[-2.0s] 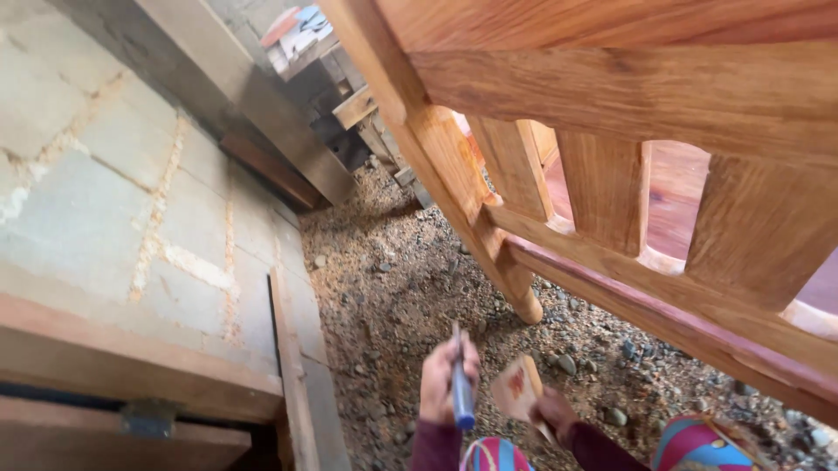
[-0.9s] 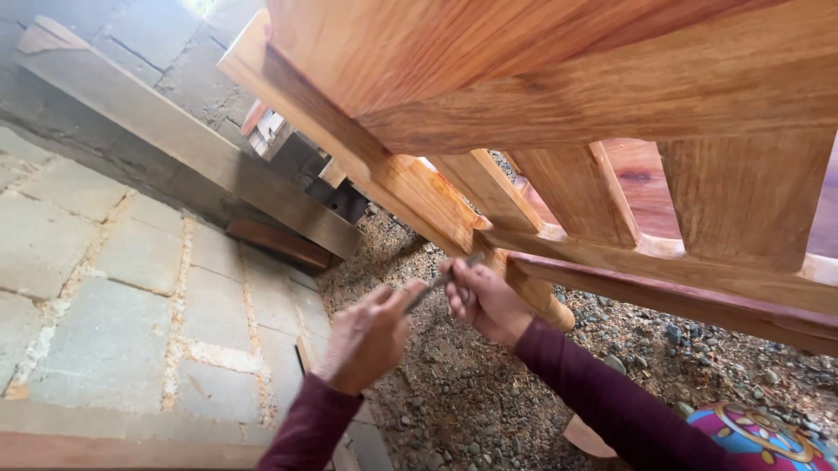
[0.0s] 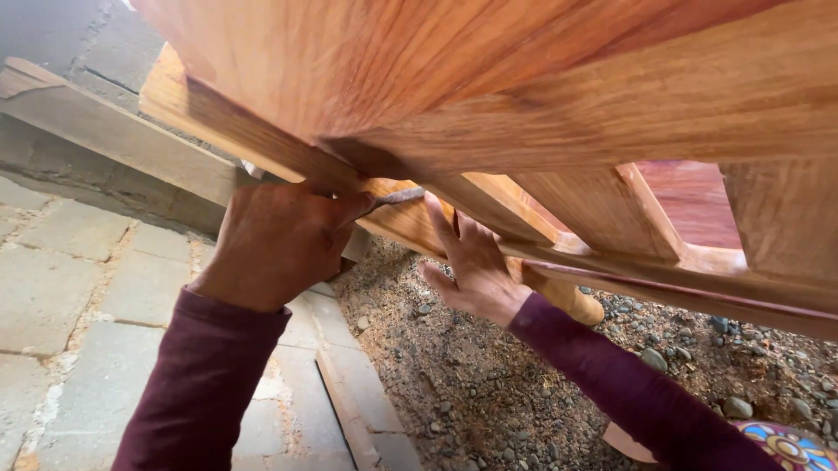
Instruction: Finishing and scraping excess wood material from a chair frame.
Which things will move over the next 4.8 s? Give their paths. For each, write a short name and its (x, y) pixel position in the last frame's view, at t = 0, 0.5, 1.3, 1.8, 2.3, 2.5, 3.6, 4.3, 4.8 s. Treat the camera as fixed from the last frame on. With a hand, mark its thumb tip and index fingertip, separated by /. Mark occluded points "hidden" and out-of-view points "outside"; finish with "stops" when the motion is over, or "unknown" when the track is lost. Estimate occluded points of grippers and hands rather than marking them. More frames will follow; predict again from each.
blue-handled chisel: (367, 205) (375, 199) (391, 205) (411, 202) (408, 208) (407, 209) (417, 207) (499, 401) (512, 390)
left hand: (350, 216)/(368, 202) (342, 202)/(370, 190) (369, 217)/(389, 205) (382, 212)/(401, 202) (383, 220)/(391, 214) (385, 225)/(384, 226) (398, 233)/(404, 220) (502, 418)/(491, 399) unknown
right hand: (420, 267)/(434, 199) (416, 277)/(426, 199) (414, 283)/(427, 198) (420, 281)/(440, 201) (422, 284)/(437, 202) (421, 281)/(431, 203) (430, 267)/(452, 193) (432, 257)/(448, 178) (451, 232)/(471, 159)

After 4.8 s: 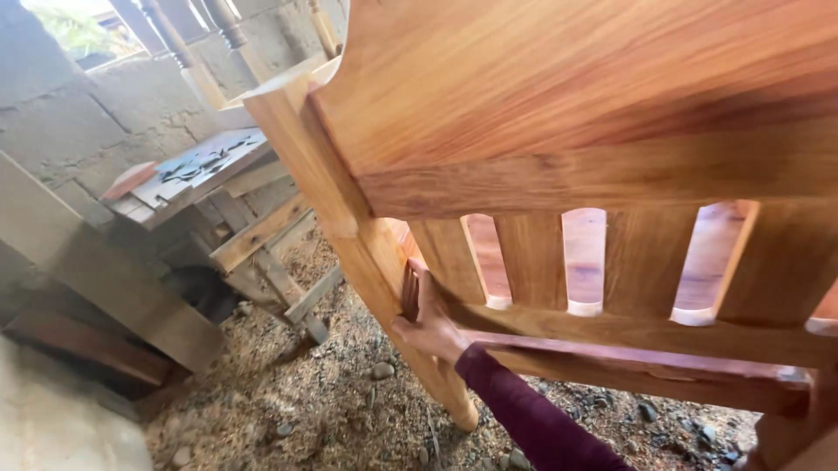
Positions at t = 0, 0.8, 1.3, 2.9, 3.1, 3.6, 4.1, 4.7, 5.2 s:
blue-handled chisel: outside outside outside hidden hidden hidden (449, 470) outside outside
small wood block with red filler: outside outside outside hidden hidden hidden outside (442, 429) (458, 387)
right hand: (393, 324)/(411, 258) (382, 299)/(412, 250) (384, 304)/(413, 252) unknown

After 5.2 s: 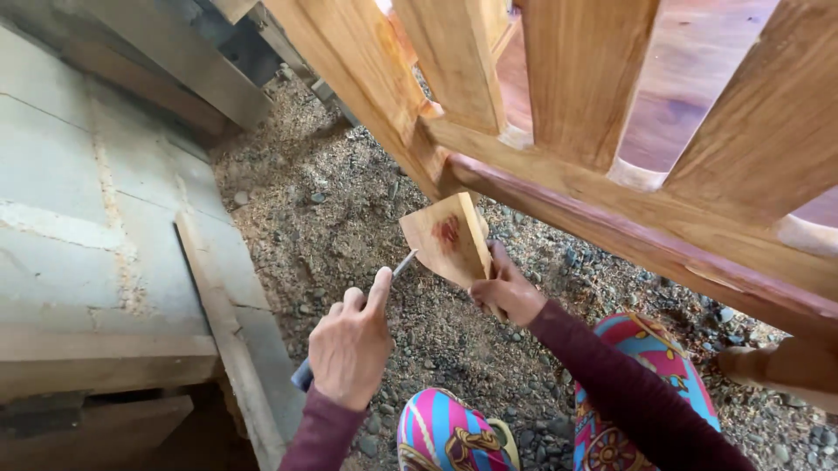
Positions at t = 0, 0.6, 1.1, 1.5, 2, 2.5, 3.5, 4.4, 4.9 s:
blue-handled chisel: (364, 307) (389, 305) (394, 304) (400, 302) (383, 280) (360, 275) (372, 152) (372, 141) (372, 139)
small wood block with red filler: (448, 239) (455, 244) (460, 242) (466, 244) (463, 250) (472, 252) (472, 262) stops
left hand: (374, 304)/(379, 268) (420, 288)/(415, 284) (426, 283)/(422, 280) (431, 295)/(427, 287) (389, 279)/(394, 257) (380, 257)/(380, 223) (389, 153)/(394, 105) (398, 150)/(395, 93) (397, 151)/(389, 91)
right hand: (473, 292)/(469, 249) (473, 295)/(467, 266) (475, 295)/(469, 267) (479, 298)/(473, 267) (477, 301)/(472, 266) (481, 299)/(474, 268) (486, 298)/(483, 278) stops

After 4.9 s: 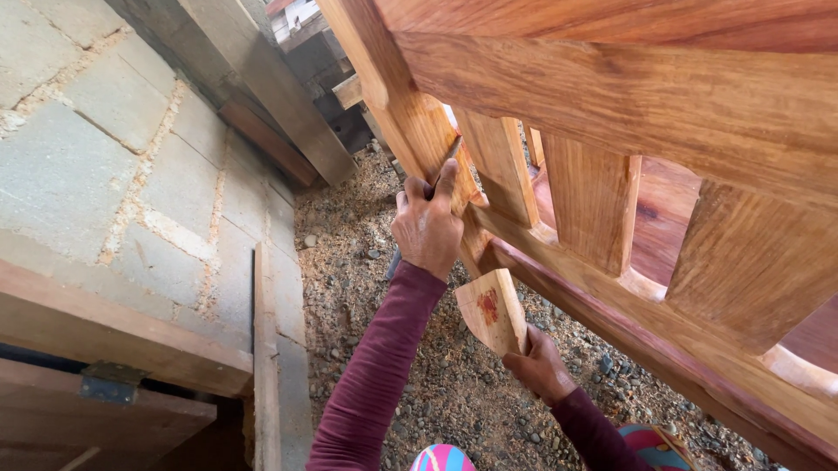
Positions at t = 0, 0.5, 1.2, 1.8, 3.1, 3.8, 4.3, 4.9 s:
blue-handled chisel: (429, 196) (423, 190) (435, 189) (435, 179) (442, 174) (432, 187) (396, 314) (421, 326)
left hand: (447, 209)/(450, 164) (444, 204)/(435, 157) (446, 194)/(441, 166) (456, 173)/(446, 163) (463, 194)/(453, 192) (448, 217)/(441, 211) (439, 312)/(444, 290) (461, 324)/(458, 317)
right hand: (506, 359)/(506, 341) (507, 363)/(508, 344) (505, 366)/(504, 347) (510, 368)/(511, 346) (513, 369)/(512, 337) (506, 360)/(504, 335) (498, 350)/(497, 331) (498, 347)/(498, 325)

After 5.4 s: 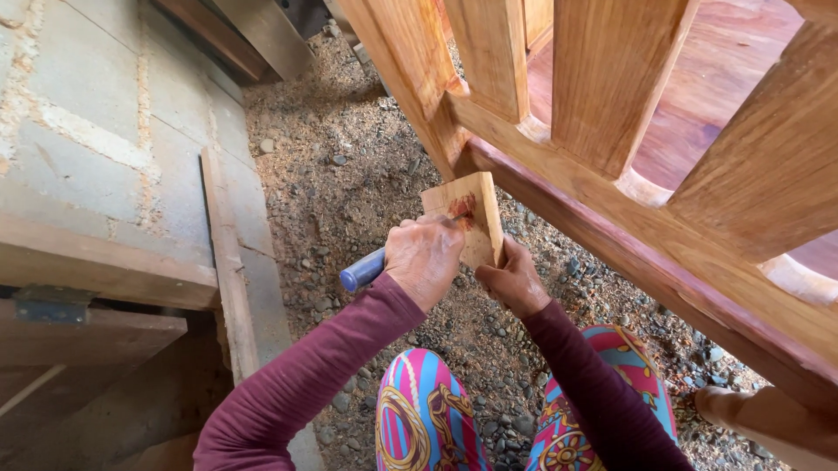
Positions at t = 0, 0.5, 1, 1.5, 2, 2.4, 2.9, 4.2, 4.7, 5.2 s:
blue-handled chisel: (395, 254) (400, 264) (408, 144) (415, 85) (422, 73) (423, 64) (419, 68) (430, 63) (443, 48) (460, 67)
small wood block with red filler: (466, 217) (470, 222) (471, 228) (469, 232) (469, 232) (469, 235) (470, 236) (468, 241) stops
left hand: (440, 244)/(437, 238) (447, 261)/(444, 253) (411, 170)/(413, 125) (425, 111)/(418, 70) (436, 92)/(427, 59) (430, 92)/(423, 57) (432, 96)/(420, 55) (448, 102)/(445, 109) (468, 74)/(460, 78) (474, 105)/(463, 89)
right hand: (477, 272)/(477, 248) (482, 272)/(480, 243) (481, 275)/(483, 257) (480, 279)/(483, 262) (480, 280)/(483, 260) (482, 283)/(483, 260) (483, 285)/(484, 262) (484, 291)/(484, 267) stops

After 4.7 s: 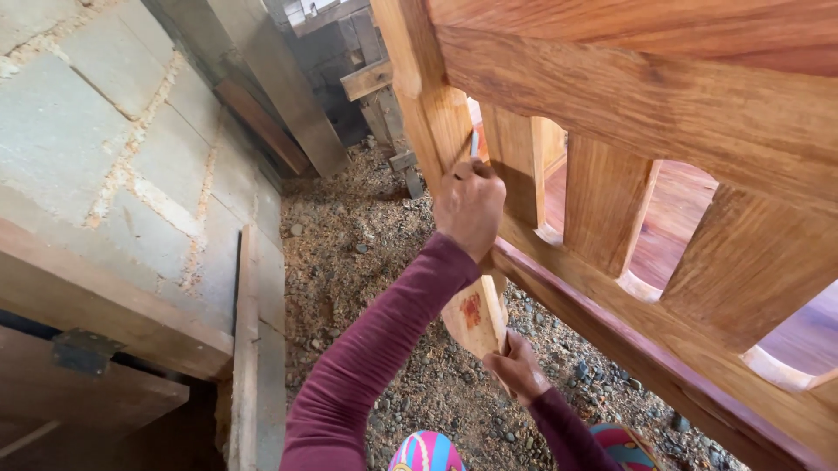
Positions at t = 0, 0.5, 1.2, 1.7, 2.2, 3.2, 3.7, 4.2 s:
blue-handled chisel: (473, 157) (484, 170) (475, 164) (480, 169) (468, 325) (436, 325) (439, 315) (439, 315)
small wood block with red filler: (475, 315) (478, 314) (476, 317) (479, 321) (489, 343) (475, 379) (475, 386) (476, 393)
left hand: (491, 177)/(484, 179) (493, 199)/(484, 186) (486, 189)/(477, 171) (487, 195)/(479, 175) (480, 285)/(478, 268) (427, 294)/(437, 289) stops
right hand: (485, 363)/(484, 343) (487, 358)/(490, 343) (485, 363)/(487, 347) (488, 365)/(490, 347) (475, 367)/(478, 352) (465, 398)/(470, 393) unknown

